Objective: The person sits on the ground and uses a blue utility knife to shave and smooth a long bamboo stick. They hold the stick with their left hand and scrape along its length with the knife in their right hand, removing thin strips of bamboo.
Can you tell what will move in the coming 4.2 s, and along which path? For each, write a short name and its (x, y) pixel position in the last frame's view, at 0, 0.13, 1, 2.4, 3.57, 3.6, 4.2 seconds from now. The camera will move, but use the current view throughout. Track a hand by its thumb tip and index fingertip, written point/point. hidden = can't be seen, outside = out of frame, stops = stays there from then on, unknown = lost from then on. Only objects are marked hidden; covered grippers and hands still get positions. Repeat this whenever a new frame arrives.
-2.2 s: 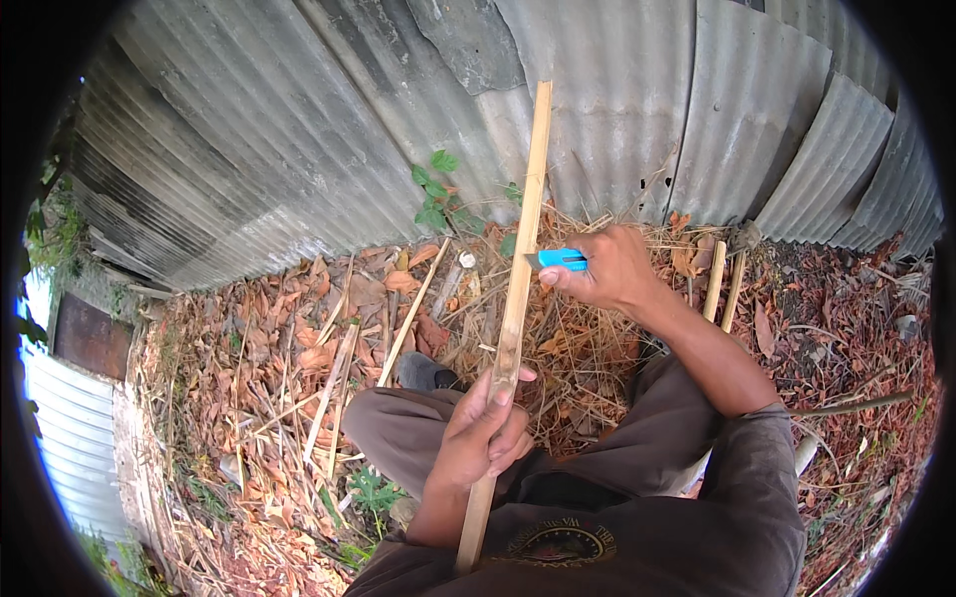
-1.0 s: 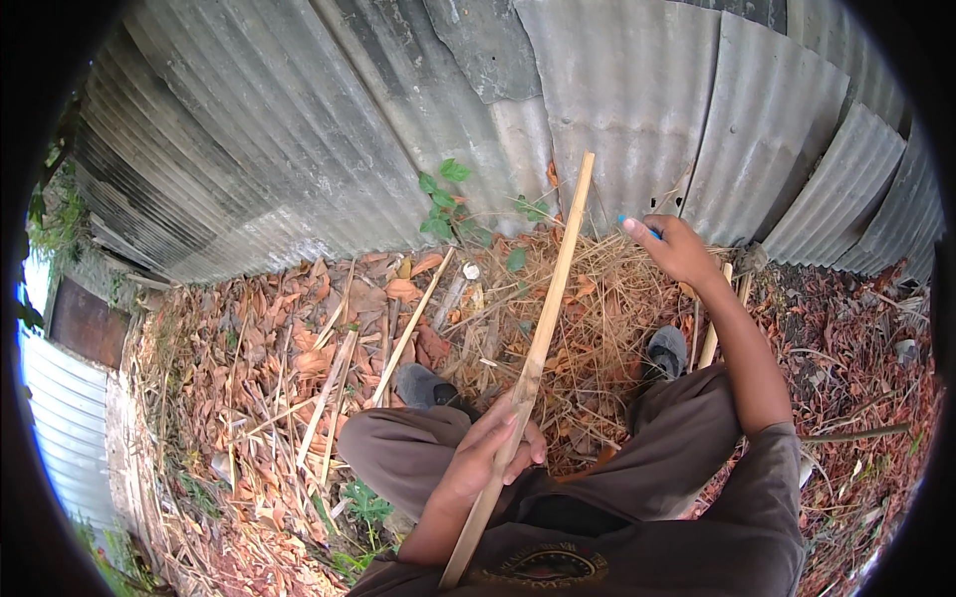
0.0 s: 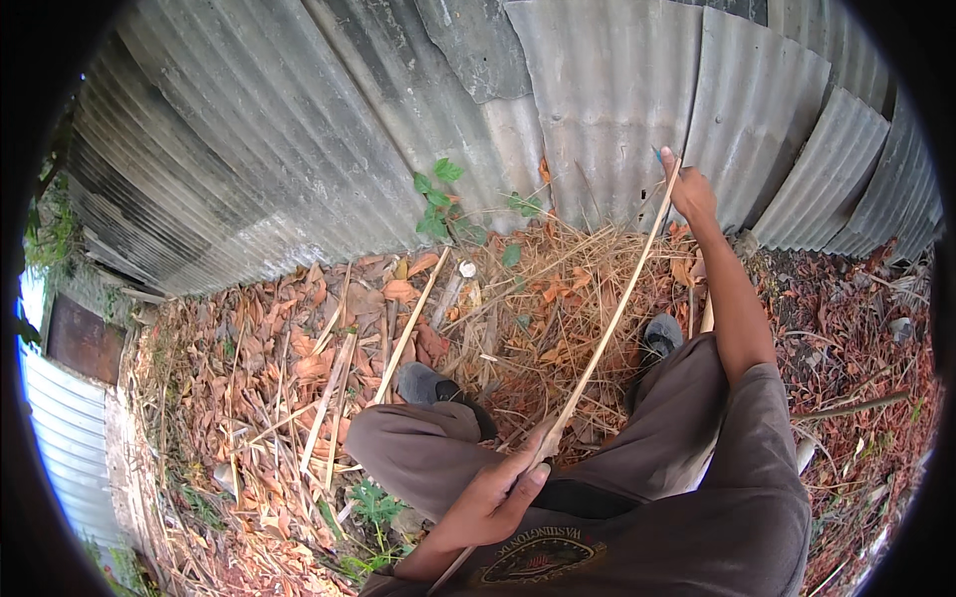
long bamboo strip: (575, 400) (525, 374) (556, 358) (527, 341) (509, 360) (510, 358) (524, 347)
blue utility knife: (662, 158) (668, 173) (604, 213) (559, 310) (617, 226) (601, 244) (556, 305)
left hand: (541, 463)/(540, 413) (520, 439)/(516, 392) (552, 425)/(545, 378) (526, 412)/(520, 371) (508, 423)/(513, 388) (508, 420)/(513, 385) (527, 417)/(521, 374)
right hand: (663, 151)/(678, 189) (664, 164)/(678, 203) (581, 224)/(618, 230) (545, 332)/(586, 305) (599, 224)/(630, 250) (581, 247)/(615, 264) (538, 329)/(581, 300)

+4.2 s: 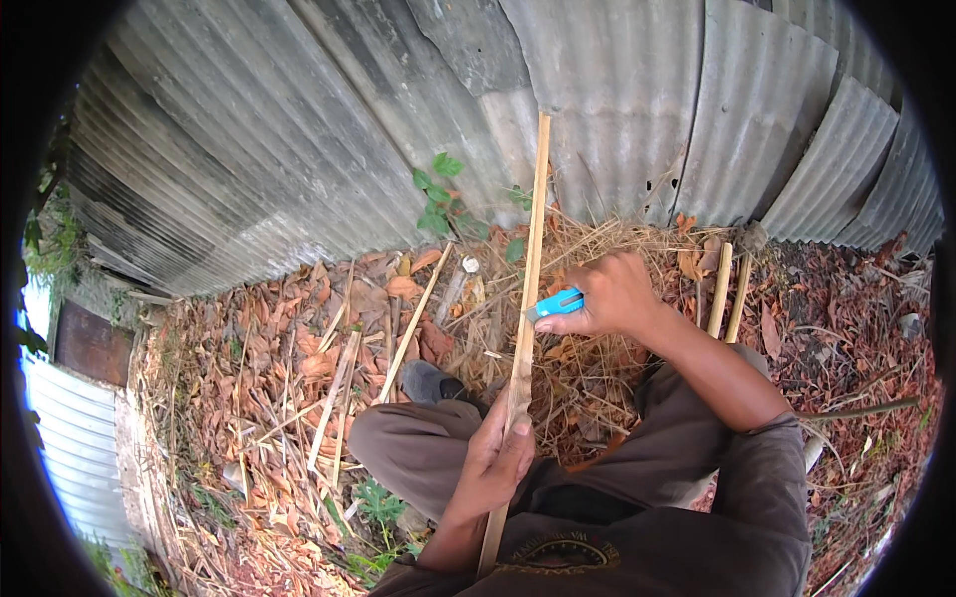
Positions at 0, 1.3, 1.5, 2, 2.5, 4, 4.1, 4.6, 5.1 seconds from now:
long bamboo strip: (524, 349) (519, 347) (520, 350) (519, 353) (547, 370) (528, 360) (523, 358) (513, 350) (522, 337)
blue utility knife: (559, 304) (557, 315) (556, 310) (555, 307) (613, 187) (569, 243) (560, 270) (656, 166) (555, 313)
left hand: (526, 423)/(521, 376) (518, 426)/(526, 387) (526, 427)/(529, 387) (515, 433)/(530, 396) (527, 452)/(555, 424) (512, 437)/(527, 465) (508, 438)/(523, 467) (505, 412)/(518, 435) (518, 404)/(533, 424)
right hand: (539, 330)/(585, 298) (539, 337)/(584, 315) (538, 338)/(583, 308) (537, 317)/(582, 301) (589, 186)/(630, 219) (546, 260)/(583, 256) (536, 295)/(576, 278) (652, 159)/(672, 199) (545, 348)/(581, 305)

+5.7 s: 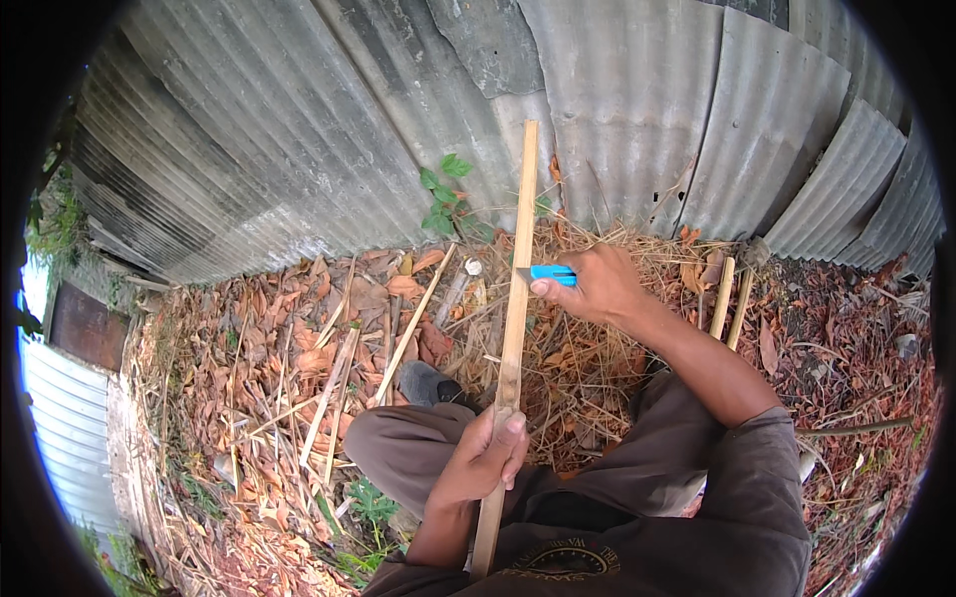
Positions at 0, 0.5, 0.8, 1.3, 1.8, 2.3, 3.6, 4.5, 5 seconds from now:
long bamboo strip: (512, 352) (532, 363) (612, 395) (525, 346) (533, 361) (559, 383) (560, 408) (527, 369) (517, 381)
blue utility knife: (553, 275) (581, 215) (669, 159) (563, 311) (580, 260) (628, 196) (649, 183) (566, 311) (548, 336)
left hand: (516, 420)/(522, 433) (534, 430)/(539, 439) (555, 501)/(550, 506) (534, 406)/(508, 356) (542, 443)/(513, 380) (560, 460)/(537, 392) (557, 493)/(546, 418) (530, 435)/(517, 390) (529, 446)/(512, 398)
right hand: (533, 288)/(571, 282) (559, 224)/(591, 221) (672, 150)/(675, 187) (545, 338)/(587, 319) (558, 282)/(592, 270) (601, 206)/(638, 215) (641, 169)/(666, 198) (549, 342)/(595, 315) (535, 345)/(580, 321)

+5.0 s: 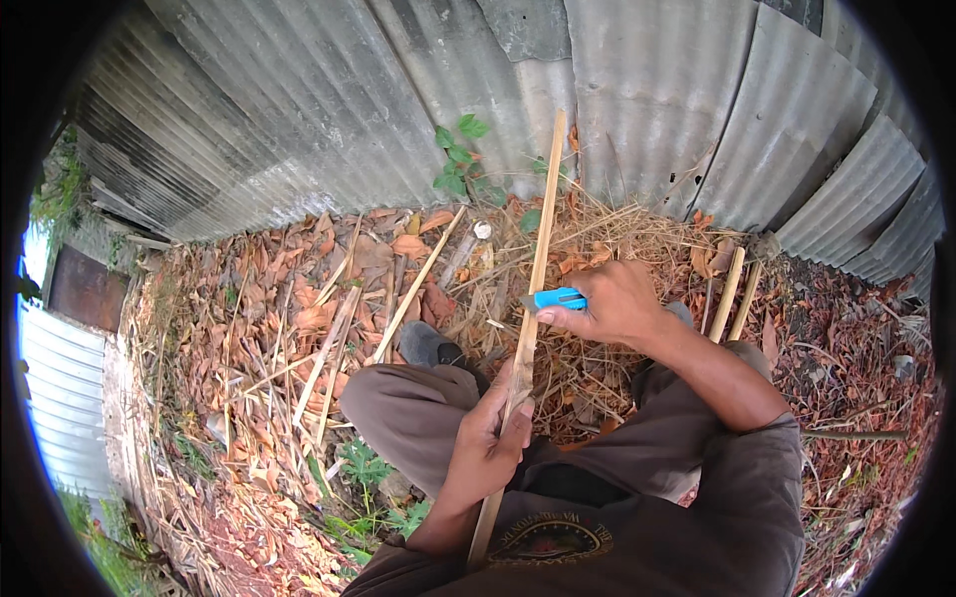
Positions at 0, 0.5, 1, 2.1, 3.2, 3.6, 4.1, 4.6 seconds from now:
long bamboo strip: (526, 343) (542, 348) (578, 367) (520, 327) (529, 342) (534, 358) (530, 353) (533, 319)
blue utility knife: (559, 300) (579, 292) (658, 192) (566, 301) (585, 228) (598, 232) (666, 199) (571, 266)
left hand: (534, 412)/(519, 361) (538, 422)/(529, 374) (558, 440)/(555, 387) (524, 394)/(507, 346) (516, 414)/(515, 363) (517, 440)/(516, 391) (521, 410)/(517, 366) (541, 395)/(525, 348)
right hand: (546, 308)/(591, 289) (570, 303)/(612, 283) (629, 202)/(664, 220) (552, 330)/(598, 305) (571, 234)/(615, 234) (583, 232)/(626, 236) (649, 197)/(680, 232) (559, 282)/(603, 275)

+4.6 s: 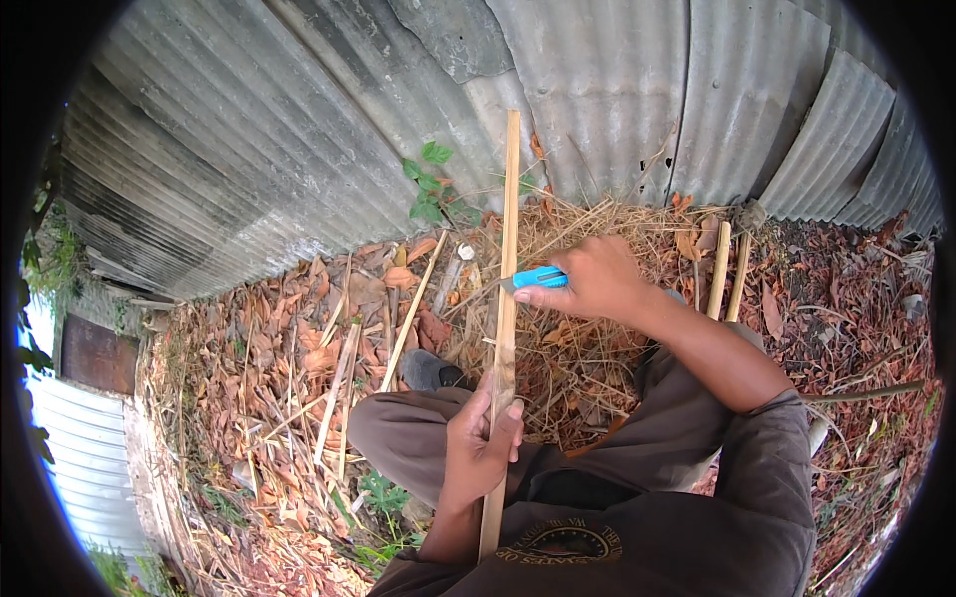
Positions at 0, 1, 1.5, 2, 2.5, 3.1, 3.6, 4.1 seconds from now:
long bamboo strip: (505, 336) (538, 349) (564, 329) (540, 288) (514, 312) (497, 306) (496, 317) (503, 323)
blue utility knife: (538, 278) (588, 204) (611, 170) (574, 156) (557, 278) (540, 263) (526, 282) (535, 270)
left hand: (521, 408)/(503, 364) (533, 435)/(523, 386) (557, 393)/(559, 362) (542, 315)/(558, 326) (519, 333)/(536, 334) (509, 330)/(504, 311) (504, 337)/(493, 308) (513, 359)/(501, 329)
right hand: (526, 296)/(573, 280) (640, 155)/(671, 198) (575, 179)/(585, 202) (547, 165)/(559, 192) (534, 300)/(584, 275) (516, 276)/(561, 248) (505, 306)/(554, 277) (523, 273)/(577, 266)

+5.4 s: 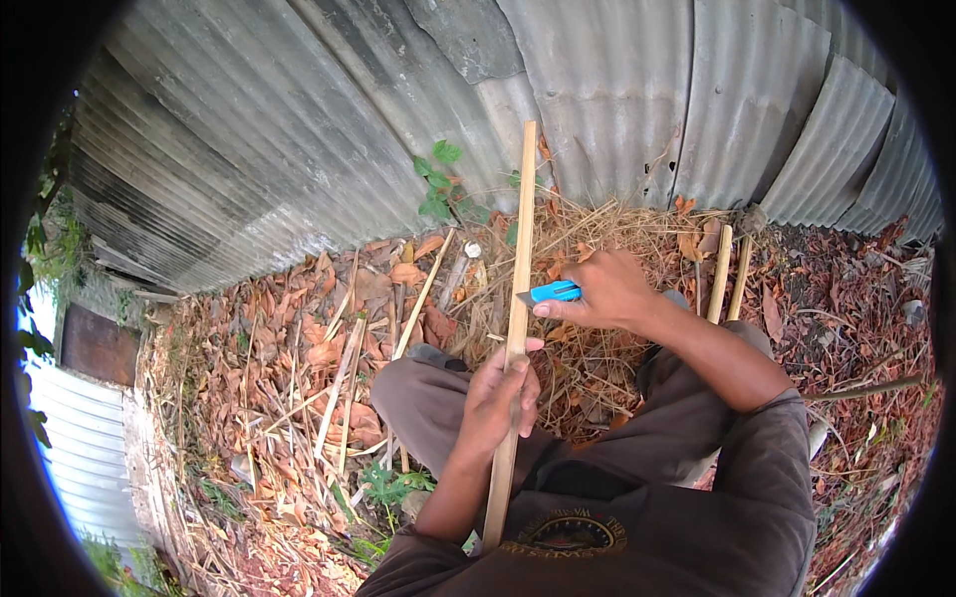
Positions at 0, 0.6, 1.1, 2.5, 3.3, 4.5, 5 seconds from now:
long bamboo strip: (517, 331) (519, 333) (527, 348) (533, 335) (504, 283) (453, 280) (461, 273)
blue utility knife: (554, 293) (555, 241) (566, 198) (565, 283) (603, 182) (546, 267) (559, 273)
left hand: (521, 358)/(539, 343) (509, 360)/(532, 362) (519, 372)/(546, 373) (558, 381)/(543, 373) (528, 299)/(518, 290) (541, 329)/(450, 263) (535, 320)/(450, 267)
right hand: (541, 320)/(579, 297) (536, 271)/(577, 256) (546, 205)/(583, 213) (543, 295)/(574, 278) (592, 182)/(623, 202) (520, 309)/(517, 318) (522, 327)/(522, 320)

